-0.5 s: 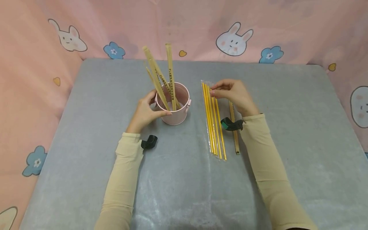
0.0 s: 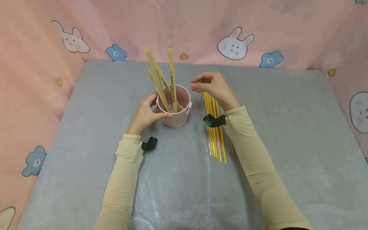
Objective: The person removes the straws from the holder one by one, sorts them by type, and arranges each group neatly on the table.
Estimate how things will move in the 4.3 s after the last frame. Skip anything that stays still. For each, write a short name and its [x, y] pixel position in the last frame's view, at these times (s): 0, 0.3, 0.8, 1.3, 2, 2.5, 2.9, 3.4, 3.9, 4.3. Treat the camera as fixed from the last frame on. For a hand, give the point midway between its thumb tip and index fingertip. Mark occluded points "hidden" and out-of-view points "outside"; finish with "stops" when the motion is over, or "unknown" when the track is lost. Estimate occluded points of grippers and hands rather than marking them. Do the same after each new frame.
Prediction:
brown paper-wrapped straw: [173, 80] [173, 80] [173, 81] [177, 79] [187, 74] [196, 70] [202, 67] [211, 65] [214, 62] [224, 58]
right hand: [196, 84] [185, 79] [178, 82] [182, 81] [191, 77] [200, 72] [206, 70] [215, 67] [219, 64] [228, 60]

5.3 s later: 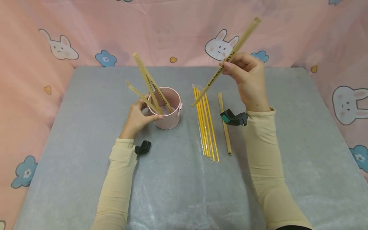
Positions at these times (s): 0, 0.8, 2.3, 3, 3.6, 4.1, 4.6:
brown paper-wrapped straw: [226, 63] [252, 76] [241, 114] [240, 122] [240, 122] [236, 121] [234, 122]
right hand: [229, 64] [249, 73] [239, 104] [234, 112] stops

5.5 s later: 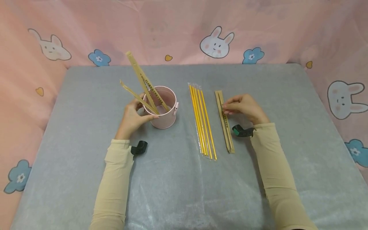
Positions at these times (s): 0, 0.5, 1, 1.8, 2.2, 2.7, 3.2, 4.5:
right hand: [227, 106] [211, 98] [188, 91] [169, 83] [161, 82] [156, 81] stops

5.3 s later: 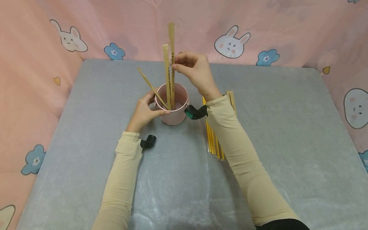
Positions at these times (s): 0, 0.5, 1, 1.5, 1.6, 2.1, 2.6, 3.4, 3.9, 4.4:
brown paper-wrapped straw: [173, 66] [182, 60] [199, 54] [217, 51] [222, 52] [239, 65] [248, 83] [254, 104] [247, 115] [243, 121]
right hand: [178, 65] [187, 60] [204, 57] [221, 55] [224, 57] [242, 67] [255, 82] [260, 95] [252, 104] [247, 109]

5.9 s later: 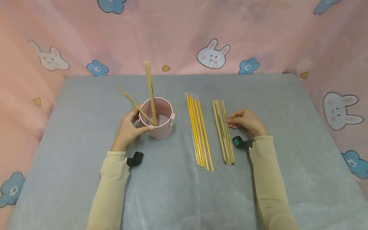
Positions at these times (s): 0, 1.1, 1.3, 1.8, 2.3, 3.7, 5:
brown paper-wrapped straw: [151, 93] [151, 93] [151, 93] [151, 93] [151, 93] [155, 88] [192, 71]
right hand: [232, 120] [231, 108] [223, 104] [190, 95] [166, 89] [162, 84] [199, 69]

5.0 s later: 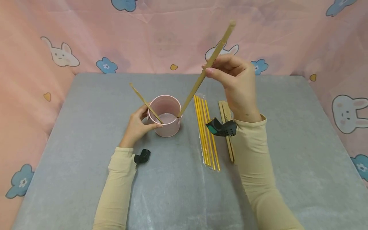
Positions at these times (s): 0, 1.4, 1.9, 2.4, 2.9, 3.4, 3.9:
brown paper-wrapped straw: [206, 70] [239, 107] [241, 113] [242, 120] [239, 124] [242, 129] [238, 132]
right hand: [212, 68] [246, 100] [248, 102] [246, 105] [243, 108] [244, 114] [240, 116]

